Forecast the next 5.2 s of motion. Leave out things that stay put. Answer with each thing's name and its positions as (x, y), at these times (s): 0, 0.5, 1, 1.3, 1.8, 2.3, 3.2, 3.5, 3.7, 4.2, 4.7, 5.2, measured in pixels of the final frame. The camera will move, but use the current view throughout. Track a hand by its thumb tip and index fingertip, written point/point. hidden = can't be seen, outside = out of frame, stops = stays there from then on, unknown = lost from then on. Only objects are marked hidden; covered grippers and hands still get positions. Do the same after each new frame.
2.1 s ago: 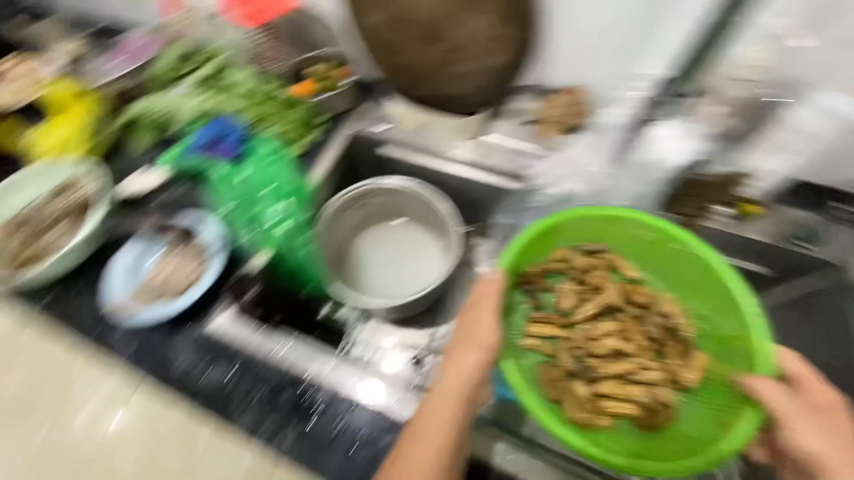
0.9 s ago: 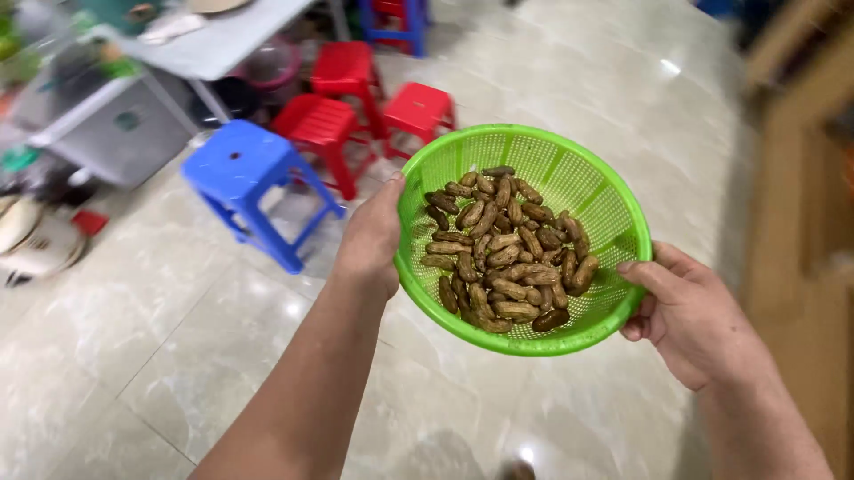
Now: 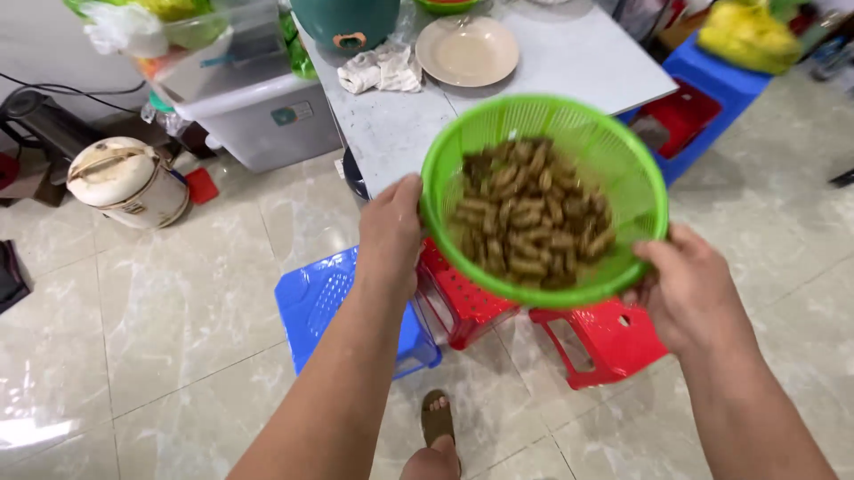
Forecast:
green colander of peanuts: (544, 200) (561, 100) (467, 80) (420, 70) hidden hidden hidden hidden hidden hidden hidden hidden
blue plastic colander: hidden (590, 154) (590, 154) hidden hidden hidden hidden outside outside outside stops
left hand: (415, 180)/(435, 186) (498, 81)/(503, 102) (503, 110)/(501, 122) (517, 211)/(516, 202) outside unknown
right hand: (639, 245)/(627, 232) (629, 89)/(619, 87) (599, 92)/(589, 104) (572, 222)/(557, 218) outside unknown

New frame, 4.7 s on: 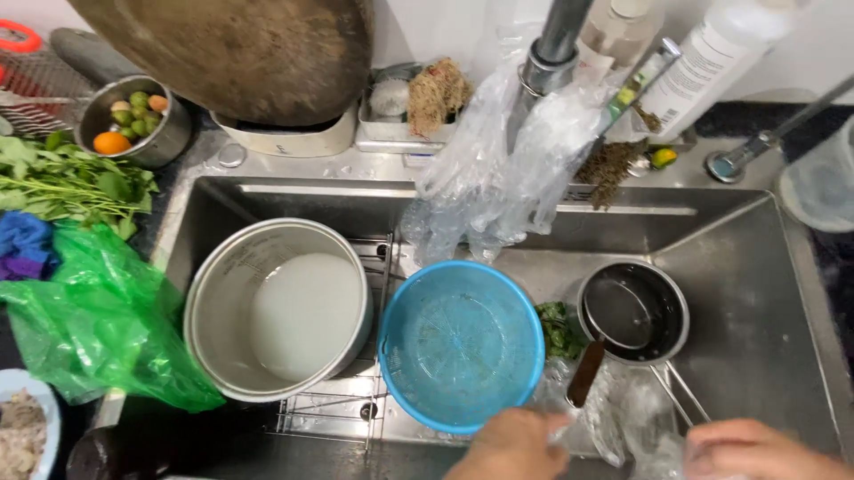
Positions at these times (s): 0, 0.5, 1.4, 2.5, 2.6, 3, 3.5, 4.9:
clear plastic bag: (617, 420) (589, 426) (614, 418) (661, 421) (691, 425) (725, 407) (797, 396) (691, 406)
left hand: (558, 458)/(560, 414) (555, 436)/(547, 436) (614, 431)/(595, 421) (639, 398)/(645, 358) (666, 396)/(673, 356) (717, 362)/(703, 321) (670, 426)/(654, 415) (770, 472)/(789, 443)
right hand: (710, 460)/(697, 454) (639, 417)/(624, 370) (659, 411)/(652, 415) (828, 375)/(802, 351) (823, 371)/(785, 335) (730, 399)/(712, 368) outside/(852, 365) (692, 448)/(694, 432)

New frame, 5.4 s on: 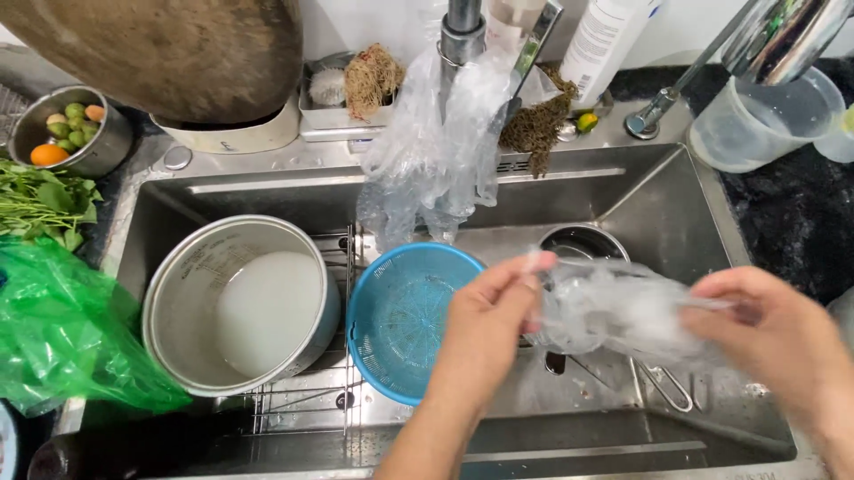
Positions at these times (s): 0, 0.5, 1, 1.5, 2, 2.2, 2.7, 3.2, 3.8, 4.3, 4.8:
clear plastic bag: (614, 309) (527, 298) (463, 368) (444, 325) (534, 368) (571, 379) (618, 381) (514, 377) (406, 358) (442, 328) (436, 328)
mesh strainer with wooden handle: (571, 251) (571, 251) (571, 251) (571, 251) (571, 251) (571, 251) (571, 251) (571, 251) (559, 278) (567, 267) (556, 196)
small steel saucepan: (582, 251) (582, 251) (582, 251) (582, 251) (582, 251) (582, 251) (582, 251) (582, 251) (572, 276) (572, 260) (551, 258)
left hand: (540, 290)/(557, 269) (484, 272)/(513, 257) (416, 298)/(448, 305) (414, 289)/(447, 292) (436, 312)/(472, 316) (479, 336)/(510, 334) (548, 381)/(560, 385) (539, 388)/(548, 383) (500, 314)/(469, 287) (516, 305)/(506, 309) (468, 218)/(446, 264)
right hand: (672, 324)/(677, 298) (640, 299)/(622, 294) (601, 355)/(618, 332) (612, 330)/(630, 307) (602, 344)/(588, 319) (662, 368)/(638, 324) (719, 359)/(709, 354) (625, 381)/(597, 356) (613, 381)/(632, 379) (637, 354)/(647, 351) (641, 298)/(663, 302)

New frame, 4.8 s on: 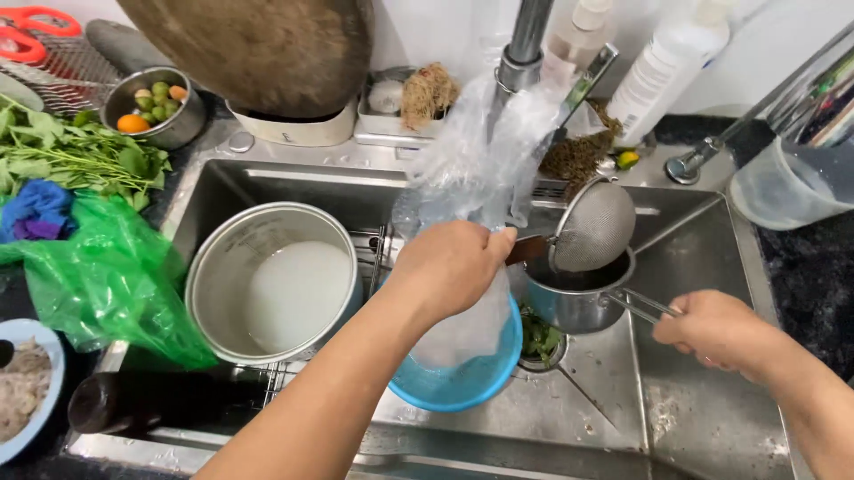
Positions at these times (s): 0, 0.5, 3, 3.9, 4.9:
clear plastic bag: (464, 327) (514, 321) (456, 295) hidden (253, 270)
mesh strainer with wooden handle: (592, 227) (612, 216) (570, 174) (475, 187) (409, 197)
small steel saucepan: (579, 283) (663, 325) (557, 310) (570, 277) (570, 277)
left hand: (509, 232)/(481, 271) (539, 240)/(508, 270) (475, 177)/(434, 222) (435, 206)/(427, 247) (357, 276)/(357, 292)
right hand: (664, 338)/(686, 345) (742, 452)/(757, 443) (651, 434)/(642, 404) (489, 433)/(507, 428) (394, 324)/(390, 320)

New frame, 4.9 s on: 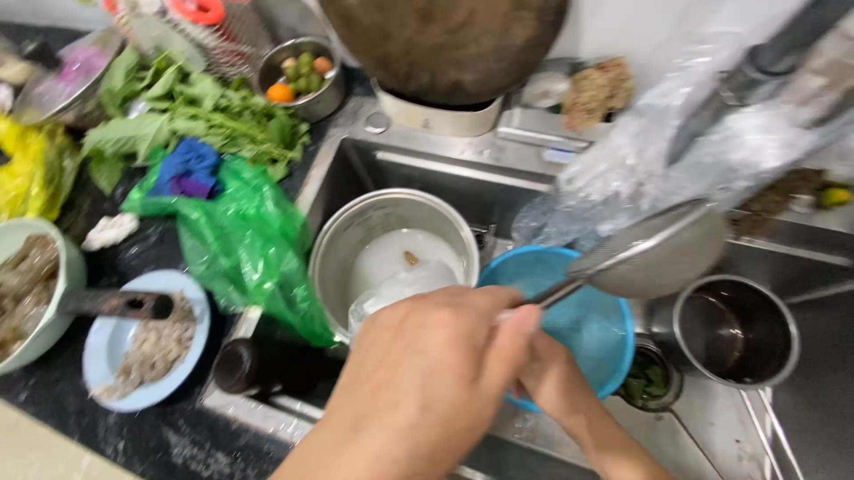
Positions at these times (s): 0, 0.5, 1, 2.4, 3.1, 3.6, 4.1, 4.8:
blue plastic colander: (567, 320) (567, 320) (634, 420) (578, 368) (563, 373) hidden hidden (662, 304)
clear plastic bag: (400, 287) (516, 396) (525, 408) (610, 365) (505, 357) (483, 363) (542, 376) (571, 384)
mesh strainer with wooden handle: (654, 251) (634, 270) (611, 279) (820, 338) (741, 347) stops
left hand: (528, 320)/(510, 330) (514, 352)/(506, 324) (519, 361)/(507, 327) (654, 397)/(634, 365) (487, 364)/(507, 316) (499, 393)/(515, 356) (553, 396)/(571, 367) (577, 360)/(601, 336)
right hand: (490, 335)/(483, 329) (598, 445)/(570, 391) (665, 479)/(660, 460) (729, 384)/(723, 386) (620, 400)/(624, 394) unknown

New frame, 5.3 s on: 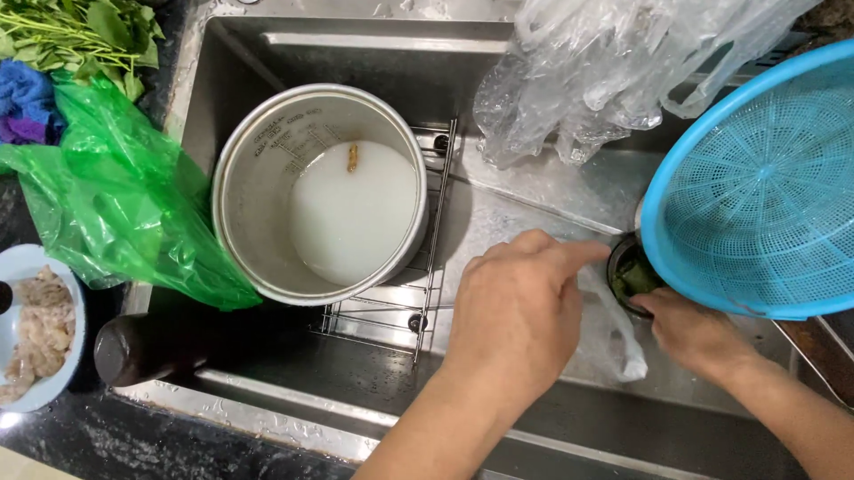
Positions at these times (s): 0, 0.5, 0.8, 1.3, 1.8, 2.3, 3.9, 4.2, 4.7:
clear plastic bag: (607, 327) (599, 330) (599, 288) (586, 282) (595, 288) (591, 299) outside outside (734, 469)
drain basket with leaf scraps: (635, 276) (641, 271) (651, 264) (660, 256) (661, 262) (668, 254) hidden outside (807, 454)
left hand: (565, 285)/(602, 251) (553, 272)/(580, 242) (537, 284)/(564, 251) (529, 279)/(558, 243) (540, 284)/(571, 245) (540, 270)/(568, 232) outside outside outside
right hand: (661, 319)/(640, 299) (652, 306)/(652, 287) (659, 304)/(655, 283) (669, 285)/(662, 269) (646, 313)/(644, 296) (668, 298)/(672, 288) unknown

